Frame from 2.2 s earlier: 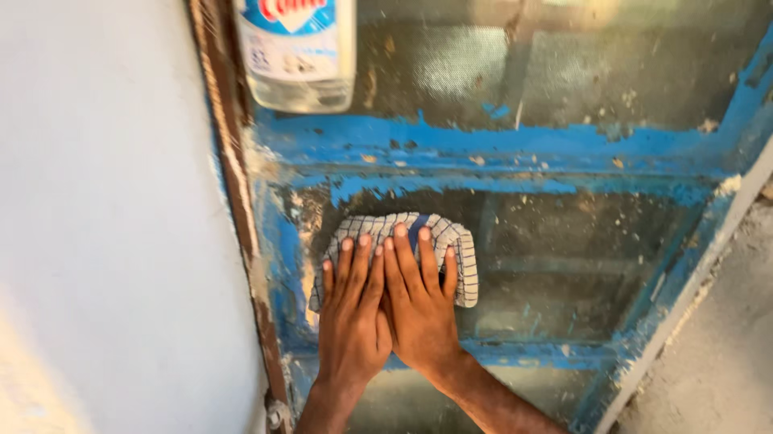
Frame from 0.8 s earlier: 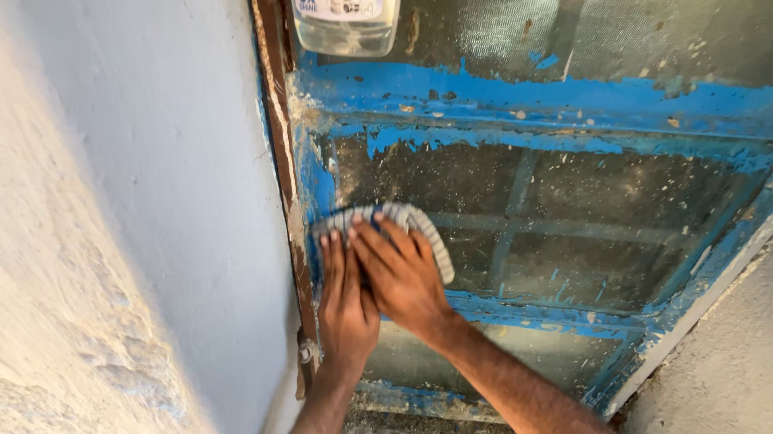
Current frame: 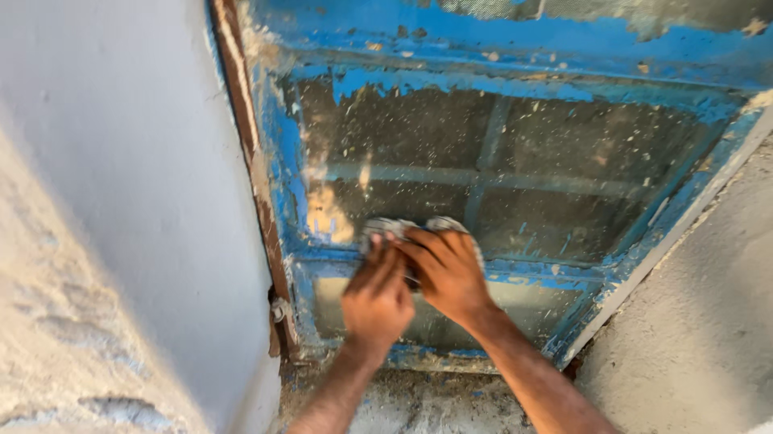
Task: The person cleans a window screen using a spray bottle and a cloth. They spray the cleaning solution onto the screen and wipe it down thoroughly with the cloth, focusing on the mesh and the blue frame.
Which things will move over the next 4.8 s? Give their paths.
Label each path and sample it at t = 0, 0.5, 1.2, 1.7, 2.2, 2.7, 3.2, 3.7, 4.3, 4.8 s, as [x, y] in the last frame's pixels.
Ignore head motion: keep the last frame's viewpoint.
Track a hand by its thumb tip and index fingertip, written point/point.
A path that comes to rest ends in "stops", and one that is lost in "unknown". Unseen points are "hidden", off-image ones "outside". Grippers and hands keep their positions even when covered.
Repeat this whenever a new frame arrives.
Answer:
white and blue checkered cloth: [420, 244] [509, 223] [459, 239] [552, 242] [530, 248] [531, 238] [542, 223] [531, 236] [556, 225] [602, 202]
left hand: [392, 262]/[399, 248] [503, 248]/[512, 218] [455, 245]/[466, 238] [549, 274]/[567, 254] [500, 252]/[514, 243] [508, 241]/[521, 233] [513, 239]/[537, 220] [506, 244]/[525, 234] [520, 235]/[549, 217] [582, 228]/[605, 205]
right hand: [406, 258]/[402, 238] [524, 236]/[527, 212] [471, 254]/[471, 233] [581, 263]/[582, 242] [536, 255]/[528, 236] [542, 246]/[535, 227] [566, 236]/[551, 215] [557, 245]/[544, 225] [583, 241]/[570, 217] [604, 236]/[624, 205]

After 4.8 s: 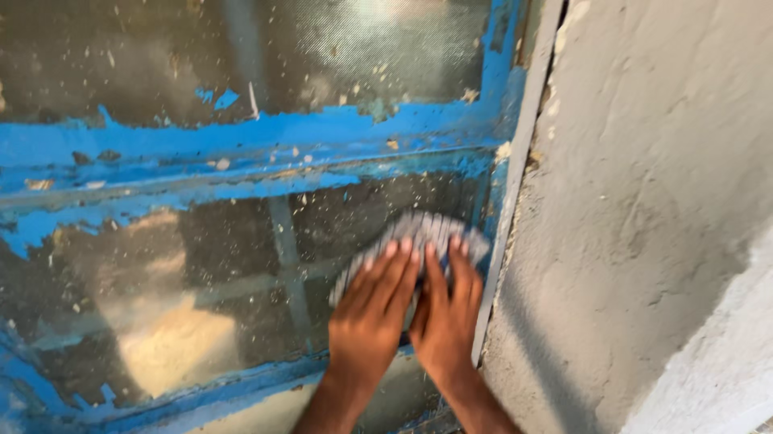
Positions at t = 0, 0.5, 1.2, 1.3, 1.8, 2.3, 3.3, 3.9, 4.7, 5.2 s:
white and blue checkered cloth: [413, 251] [415, 252] [416, 194] [420, 200] [358, 219] [421, 200] [43, 288] [200, 301] [279, 108] outside
left hand: [402, 286]/[412, 256] [390, 287]/[408, 253] [418, 235]/[426, 187] [415, 247]/[427, 191] [358, 260]/[347, 198] [426, 237]/[416, 184] [27, 359]/outside [213, 342]/[171, 294] [251, 122]/[262, 47] outside
right hand: [431, 281]/[433, 247] [437, 284]/[433, 246] [425, 230]/[448, 178] [421, 232]/[452, 183] [384, 243]/[376, 190] [432, 227]/[444, 180] [102, 333]/[0, 274] [230, 337]/[191, 294] [349, 129]/[301, 71] outside

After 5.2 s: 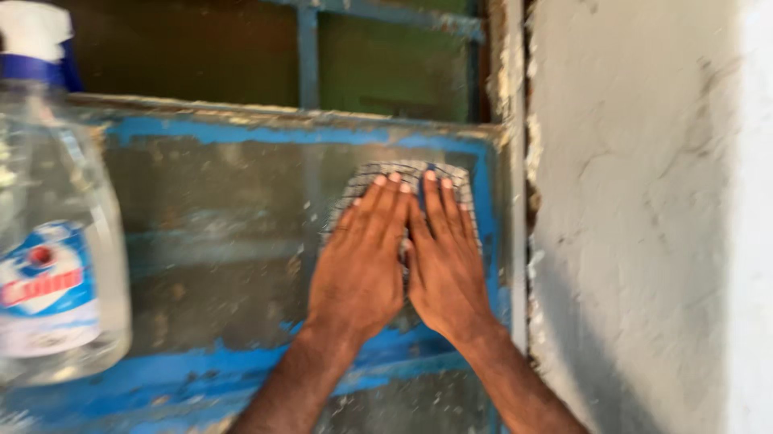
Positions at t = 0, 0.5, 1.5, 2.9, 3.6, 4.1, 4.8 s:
white and blue checkered cloth: [405, 207] [451, 184] [433, 208] [267, 176] [303, 179] [284, 226] [283, 232]
left hand: [401, 250]/[400, 190] [451, 221]/[461, 161] [438, 242]/[447, 189] [262, 227]/[232, 149] [285, 214]/[276, 148] [277, 267]/[263, 194] [273, 279]/[260, 199]
right hand: [414, 244]/[417, 194] [463, 218]/[475, 170] [461, 240]/[461, 219] [266, 202]/[253, 143] [292, 206]/[303, 147] [287, 252]/[284, 192] [287, 261]/[283, 201]

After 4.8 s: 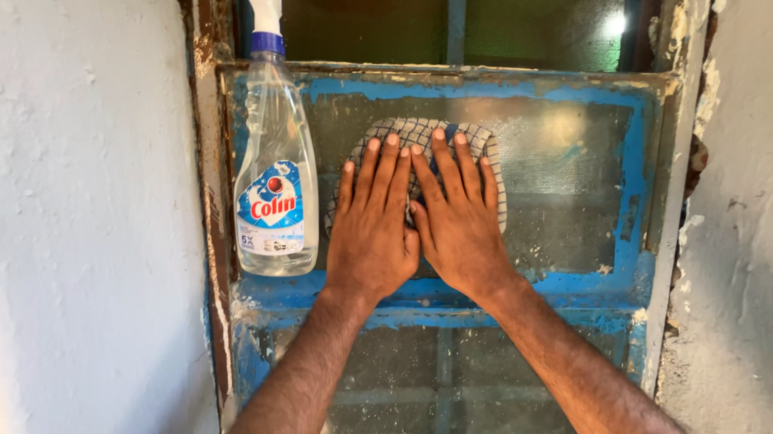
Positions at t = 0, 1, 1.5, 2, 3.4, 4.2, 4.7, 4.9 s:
white and blue checkered cloth: [415, 178] [422, 250] [520, 253] [521, 257] [567, 169] [529, 231] [455, 196] [434, 180]
left hand: [403, 216]/[401, 149] [388, 282]/[402, 238] [491, 277]/[512, 235] [487, 281]/[508, 240] [557, 190]/[575, 133] [519, 252]/[549, 203] [435, 228]/[445, 174] [418, 223]/[420, 162]
right hand: [415, 203]/[419, 152] [423, 298]/[416, 246] [525, 294]/[519, 241] [523, 296]/[522, 245] [566, 204]/[597, 144] [542, 274]/[554, 227] [464, 233]/[459, 182] [441, 225]/[435, 160]

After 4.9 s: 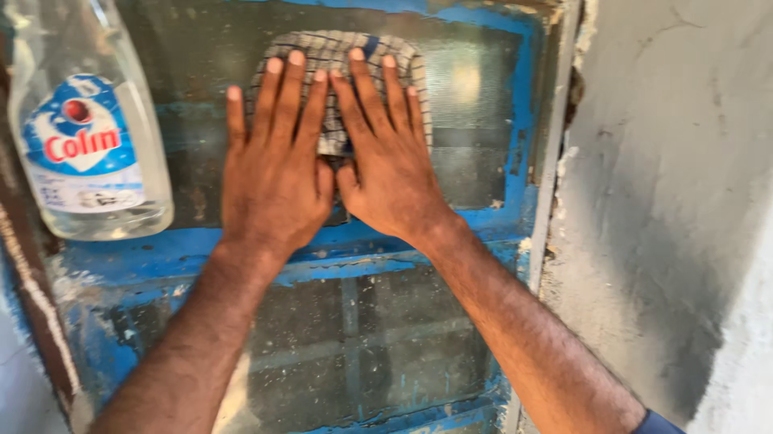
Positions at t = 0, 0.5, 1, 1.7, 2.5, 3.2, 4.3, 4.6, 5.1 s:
white and blue checkered cloth: [338, 102] [381, 123] [338, 98] [338, 76] [345, 74] [334, 75] [206, 48] [215, 171] [252, 188]
clear Colin spray bottle: [82, 102] [82, 102] [107, 40] [141, 202] [190, 273] [166, 300] [162, 331] [163, 321] [136, 239]
left hand: [323, 161]/[318, 76] [287, 174]/[282, 106] outside [129, 71]/[87, 39] [189, 170]/[159, 136] [152, 216]/[126, 173] [154, 258]/[120, 219] [144, 221]/[115, 199] [97, 55]/[68, 84]
right hand: [352, 163]/[338, 74] [321, 149]/[325, 59] [285, 134]/[271, 26] [276, 114]/[258, 3] [290, 95]/[273, 8] [288, 93]/[274, 21] [175, 75]/outside [208, 199]/[123, 160] [244, 221]/[171, 182]

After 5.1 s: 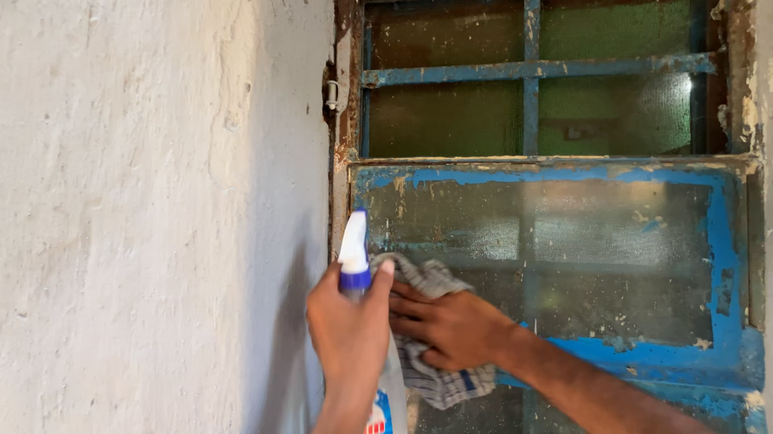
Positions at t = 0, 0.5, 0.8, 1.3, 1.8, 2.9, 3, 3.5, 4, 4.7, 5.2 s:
white and blue checkered cloth: [435, 330] [519, 288] [527, 282] [530, 295] [519, 296] [577, 285] [576, 286] [580, 282] [586, 288] [563, 271] [559, 285]
clear Colin spray bottle: [367, 352] [387, 231] [382, 219] [380, 228] [386, 249] stops
left hand: [386, 266]/[370, 273] [404, 132]/[385, 151] [403, 127]/[389, 145] [409, 161]/[371, 153] [453, 196]/[442, 167] [564, 276]/[548, 237] [564, 276]/[548, 237] [579, 289]/[558, 241] [583, 301]/[559, 253] [600, 302]/[553, 233] [593, 322]/[559, 252]
right hand: [426, 353]/[389, 318] [518, 313]/[475, 258] [524, 309]/[480, 253] [523, 322]/[485, 264] [514, 325]/[470, 273] [548, 299]/[538, 265] [550, 300]/[538, 269] [556, 299]/[546, 265] [564, 301]/[554, 258] [565, 296]/[572, 238] [561, 319]/[570, 263]

